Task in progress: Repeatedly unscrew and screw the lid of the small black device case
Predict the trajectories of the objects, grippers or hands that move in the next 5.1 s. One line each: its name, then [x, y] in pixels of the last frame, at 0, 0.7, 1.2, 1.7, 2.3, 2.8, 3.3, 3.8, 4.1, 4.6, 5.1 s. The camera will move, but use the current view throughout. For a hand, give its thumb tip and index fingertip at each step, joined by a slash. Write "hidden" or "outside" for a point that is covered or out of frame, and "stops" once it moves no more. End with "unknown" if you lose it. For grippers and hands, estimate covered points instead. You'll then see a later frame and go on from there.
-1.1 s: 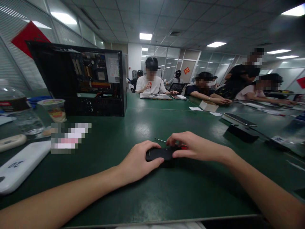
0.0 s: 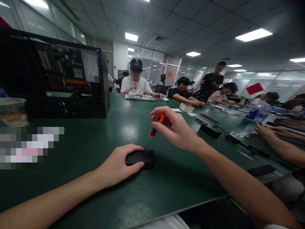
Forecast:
orange and black screwdriver: [154, 130] [158, 131] [158, 130] [158, 130] [155, 131] [148, 138] [148, 137] [148, 141] [148, 140] [148, 140] [153, 141]
left hand: [142, 164]/[146, 153] [147, 163]/[150, 153] [147, 163]/[151, 152] [147, 164]/[151, 154] [142, 166]/[148, 153] [139, 164]/[145, 159] [138, 165]/[144, 156] [140, 167]/[144, 161] [139, 166]/[143, 161] [140, 166]/[144, 162] [153, 164]/[152, 154]
right hand: [154, 125]/[152, 116] [155, 123]/[156, 118] [154, 123]/[155, 116] [155, 123]/[155, 114] [150, 128]/[153, 123] [141, 138]/[143, 132] [144, 138]/[145, 130] [142, 144]/[145, 135] [143, 141]/[145, 133] [144, 145]/[147, 136] [153, 144]/[155, 144]

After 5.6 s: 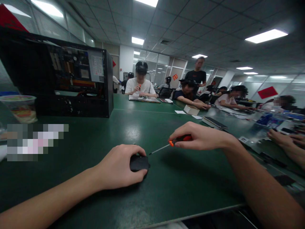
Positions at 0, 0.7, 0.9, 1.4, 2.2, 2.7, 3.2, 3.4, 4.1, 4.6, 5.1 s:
orange and black screwdriver: [174, 142] [173, 146] [173, 145] [169, 150] [158, 154] [159, 154] hidden hidden hidden hidden [155, 148]
flat black case lid: [138, 162] [140, 163] [140, 163] [139, 162] [137, 157] [137, 157] [137, 158] [137, 159] [139, 159] [140, 159] [126, 146]
left hand: [145, 172]/[146, 161] [149, 173]/[150, 160] [148, 173]/[150, 160] [148, 172]/[149, 158] [140, 166]/[140, 155] [141, 167]/[142, 156] [141, 167]/[142, 155] [140, 169]/[142, 156] [142, 171]/[145, 157] [143, 170]/[146, 157] [129, 136]/[121, 150]
right hand: [174, 147]/[168, 146] [172, 152]/[169, 150] [171, 151]/[168, 149] [164, 157]/[162, 154] [155, 157]/[148, 153] [155, 157]/[147, 154] [158, 152]/[147, 151] [159, 153]/[146, 152] [152, 159]/[140, 154] [153, 157]/[143, 153] [152, 151]/[147, 145]

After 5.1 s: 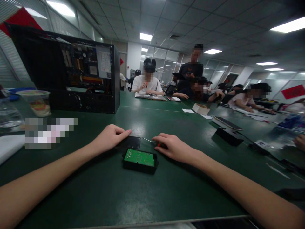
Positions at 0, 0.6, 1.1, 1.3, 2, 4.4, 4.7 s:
orange and black screwdriver: [160, 145] [160, 158] [160, 175] stops
black device case with green circuit board: [140, 160] [140, 160] [158, 147] [215, 121] [253, 153] [257, 153] [253, 153]
flat black case lid: [130, 142] [128, 145] [129, 144] [134, 143] [139, 142] [255, 147] [252, 146]
left hand: [133, 131]/[126, 145] [127, 141]/[126, 144] [130, 138]/[130, 140] [135, 138]/[134, 141] [140, 139]/[142, 139] [144, 149]/[146, 151] [143, 150]/[146, 152]
right hand: [156, 148]/[151, 142] [142, 178]/[141, 149] [159, 155]/[155, 138] [212, 126]/[214, 114] [234, 136]/[237, 130] [254, 145]/[253, 148] [250, 146]/[250, 146]

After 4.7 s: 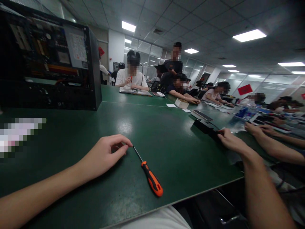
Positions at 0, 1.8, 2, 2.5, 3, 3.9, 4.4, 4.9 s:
black device case with green circuit board: [220, 139] [221, 141] [220, 140] [222, 139] [227, 138] stops
flat black case lid: [219, 134] [223, 136] [222, 136] [223, 136] [223, 136] [227, 136] stops
black device case with green circuit board: [202, 127] [202, 127] [202, 127] [202, 127] [202, 127] [133, 141] [129, 141] [129, 143]
flat black case lid: [203, 123] [203, 123] [203, 123] [203, 123] [203, 123] [133, 136] [130, 136] [130, 138]
left hand: [128, 147]/[132, 149] [130, 149]/[133, 153] [130, 150]/[133, 154] [130, 149]/[133, 153] [129, 149]/[133, 154] [126, 139]/[127, 131] [127, 142]/[125, 135] [129, 142]/[131, 135]
right hand: [218, 133]/[218, 134] [223, 137]/[220, 135] [222, 138]/[218, 134] [214, 132]/[212, 132] [198, 123]/[202, 123] [144, 150]/[135, 142] unknown

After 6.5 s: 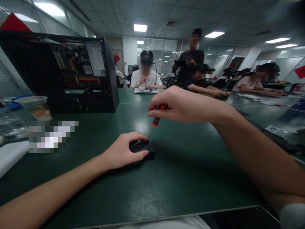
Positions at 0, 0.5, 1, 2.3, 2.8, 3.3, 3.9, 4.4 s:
orange and black screwdriver: [157, 119] [151, 119] [147, 128] [183, 145] [179, 144] [166, 149] [168, 145] [163, 146]
left hand: [148, 152]/[150, 144] [144, 156]/[146, 143] [144, 157]/[147, 145] [149, 157]/[149, 146] [149, 157]/[149, 146] [149, 156]/[149, 145] [143, 156]/[144, 146] [145, 161]/[147, 147]
right hand: [152, 116]/[151, 118] [150, 116]/[145, 117] [143, 126]/[141, 128] [185, 148]/[183, 138] [176, 149]/[177, 154] [161, 155]/[158, 153] [163, 150]/[159, 146] [161, 149]/[152, 145]

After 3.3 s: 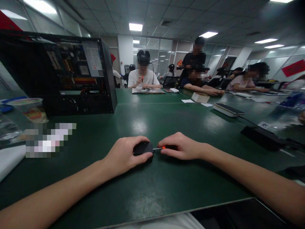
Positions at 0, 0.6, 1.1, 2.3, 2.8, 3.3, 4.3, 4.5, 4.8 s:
orange and black screwdriver: [167, 148] [169, 144] [164, 145] [162, 144] [167, 144] [173, 146] [171, 142] stops
black device case with green circuit board: [143, 151] [143, 153] [145, 156] [147, 156] [150, 158] [152, 162] [151, 159] stops
flat black case lid: [143, 148] [143, 147] [145, 150] [146, 149] [150, 152] [152, 155] [150, 153] [150, 154] [148, 142]
left hand: [150, 155]/[150, 145] [145, 156]/[145, 146] [147, 160]/[149, 147] [148, 160]/[145, 147] [149, 164]/[147, 148] [151, 166]/[149, 151] [150, 164]/[148, 149] [151, 165]/[148, 149] [147, 149]/[145, 142]
right hand: [163, 154]/[159, 152] [165, 149]/[160, 145] [162, 149]/[153, 145] [164, 146]/[155, 143] [167, 147]/[159, 144] [172, 149]/[163, 148] [164, 152]/[153, 150] [167, 150]/[157, 149] [168, 143]/[163, 141]

